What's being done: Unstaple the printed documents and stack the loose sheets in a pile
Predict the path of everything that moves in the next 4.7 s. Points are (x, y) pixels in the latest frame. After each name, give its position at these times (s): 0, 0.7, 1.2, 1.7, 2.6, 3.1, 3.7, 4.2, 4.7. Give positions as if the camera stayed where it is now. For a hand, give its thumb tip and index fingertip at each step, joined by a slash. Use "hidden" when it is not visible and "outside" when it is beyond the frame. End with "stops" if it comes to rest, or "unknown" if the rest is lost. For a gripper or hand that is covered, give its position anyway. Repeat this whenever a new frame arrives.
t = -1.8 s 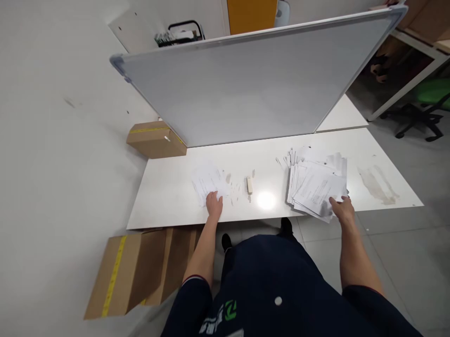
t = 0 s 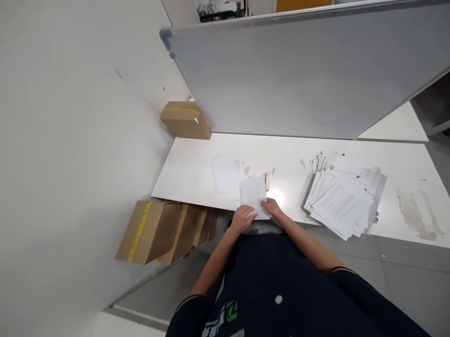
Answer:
printed paper set: (253, 196) (264, 189) (263, 188) (258, 192) (266, 193) (268, 193) (263, 191) (265, 203) (268, 199)
blank white sheet: (226, 174) (226, 174) (226, 169) (257, 190) hidden hidden hidden hidden hidden
left hand: (252, 211)/(253, 208) (232, 190)/(232, 184) (229, 186)/(232, 186) (256, 212)/(260, 209) (255, 194)/(255, 190) (258, 194)/(257, 190) (252, 191)/(251, 187) (254, 203)/(256, 196) (254, 200)/(257, 197)
right hand: (260, 200)/(260, 204) (273, 196)/(270, 197) (272, 195)/(269, 195) (266, 192)/(262, 195) (276, 197)/(273, 194) (276, 197)/(273, 193) (278, 197)/(274, 195) (285, 203)/(281, 204) (286, 202)/(282, 201)

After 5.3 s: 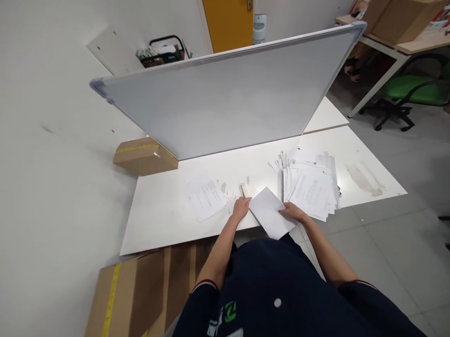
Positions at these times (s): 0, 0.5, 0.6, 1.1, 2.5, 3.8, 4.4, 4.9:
printed paper set: (271, 213) (261, 204) (261, 204) (261, 202) (306, 191) stops
printed paper set: (207, 198) (207, 198) (207, 198) (207, 198) (207, 198) (238, 205) (248, 207) (248, 207)
left hand: (249, 202)/(252, 199) (241, 196)/(246, 192) (241, 196)/(246, 191) (236, 199)/(243, 190) (220, 207)/(216, 201) (233, 217)/(235, 214) (214, 216)/(212, 208) (212, 215)/(211, 209)
right hand: (281, 212)/(279, 212) (269, 206)/(268, 206) (268, 206)/(267, 206) (267, 205)/(267, 204) (320, 191)/(328, 188) (245, 206)/(245, 208) (256, 209)/(255, 210) (257, 209)/(255, 210)

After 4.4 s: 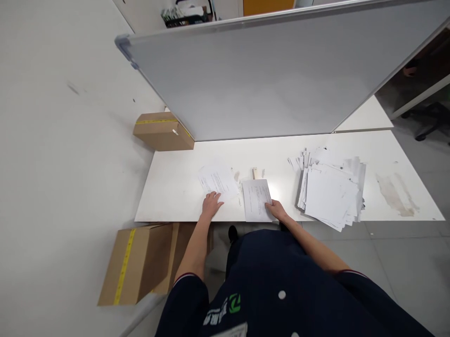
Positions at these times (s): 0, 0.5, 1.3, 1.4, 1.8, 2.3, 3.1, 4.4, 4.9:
printed paper set: (257, 200) (258, 200) (257, 202) (258, 202) (255, 201) (253, 202) (249, 194) (254, 206) (255, 207)
printed sheet: (219, 183) (222, 183) (222, 183) (222, 182) (222, 182) (228, 187) hidden hidden hidden
left hand: (222, 202)/(221, 194) (220, 201)/(220, 195) (236, 192)/(231, 187) (235, 192)/(231, 188) (227, 192)/(227, 188) (235, 202)/(236, 207) (239, 198)/(238, 193) (241, 206)/(237, 195) (243, 210)/(247, 203)
right hand: (266, 204)/(264, 204) (267, 204)/(264, 204) (267, 206)/(264, 206) (267, 206)/(264, 206) (265, 206)/(262, 205) (259, 203)/(256, 203) (261, 201)/(258, 199) (275, 197)/(271, 198) (275, 202)/(270, 202)

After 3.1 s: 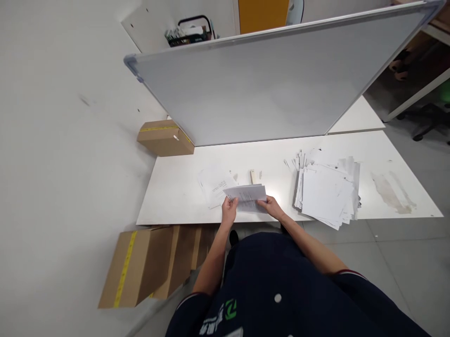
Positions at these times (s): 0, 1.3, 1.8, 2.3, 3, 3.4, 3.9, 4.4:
printed paper set: (245, 194) (250, 205) (252, 207) (252, 202) (253, 204) (251, 201) (252, 201) (257, 203)
left hand: (237, 198)/(236, 194) (239, 207)/(235, 196) (241, 211)/(245, 204) (243, 209)/(244, 201) (245, 208)/(247, 201) (245, 204)/(247, 202) (247, 203)/(246, 203) (243, 197)/(241, 195)
right hand: (258, 201)/(255, 199) (271, 197)/(268, 198) (272, 202)/(267, 202) (268, 201)/(265, 201) (267, 200)/(264, 201) stops

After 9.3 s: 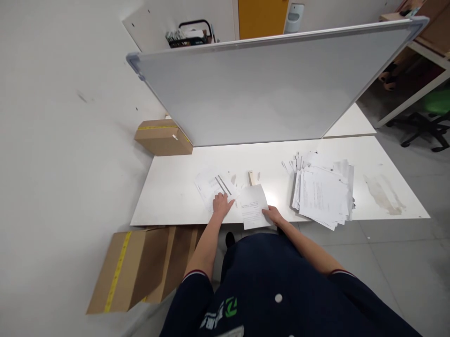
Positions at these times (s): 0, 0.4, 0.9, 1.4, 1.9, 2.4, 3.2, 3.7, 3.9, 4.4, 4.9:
printed paper set: (255, 207) (254, 206) (254, 206) (257, 206) (254, 205) (258, 195) (254, 198) (254, 205) (254, 203) (260, 201) (265, 207)
sheet with dark stripes: (220, 187) (219, 189) (219, 188) (245, 198) (253, 204) hidden hidden hidden hidden hidden hidden
left hand: (233, 201)/(227, 196) (239, 197)/(236, 192) (234, 195)/(235, 196) (255, 212)/(257, 213) (251, 210)/(250, 208) (243, 195)/(245, 192) (239, 194)/(242, 191) (244, 210)/(245, 200) (245, 207)/(249, 203) (243, 197)/(245, 197) (252, 204)/(253, 210)
right hand: (263, 211)/(261, 211) (262, 210)/(260, 210) (263, 211)/(261, 210) (263, 204)/(260, 209) (264, 210)/(261, 208) (265, 197)/(263, 196) (267, 197)/(263, 195) (271, 203)/(268, 204) (271, 203)/(267, 204) (267, 199)/(265, 199) (273, 205)/(271, 205)

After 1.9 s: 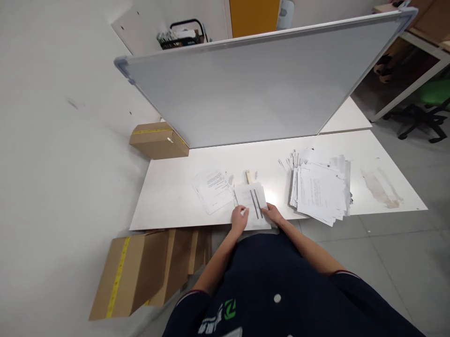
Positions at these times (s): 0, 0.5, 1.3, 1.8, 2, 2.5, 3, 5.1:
printed paper set: (252, 205) (255, 194) (250, 198) (252, 205) (252, 203) (258, 200) (263, 206) (322, 192)
left hand: (249, 210)/(248, 208) (240, 195)/(242, 192) (237, 194)/(239, 191) (242, 210)/(243, 200) (243, 207)/(247, 202) (240, 197)/(242, 196) (250, 204)/(251, 209) (224, 202)/(221, 196)
right hand: (262, 209)/(259, 207) (262, 196)/(261, 195) (264, 196)/(260, 194) (269, 202)/(265, 203) (268, 202)/(264, 202) (265, 198)/(263, 198) (271, 203)/(269, 203) (339, 188)/(349, 185)

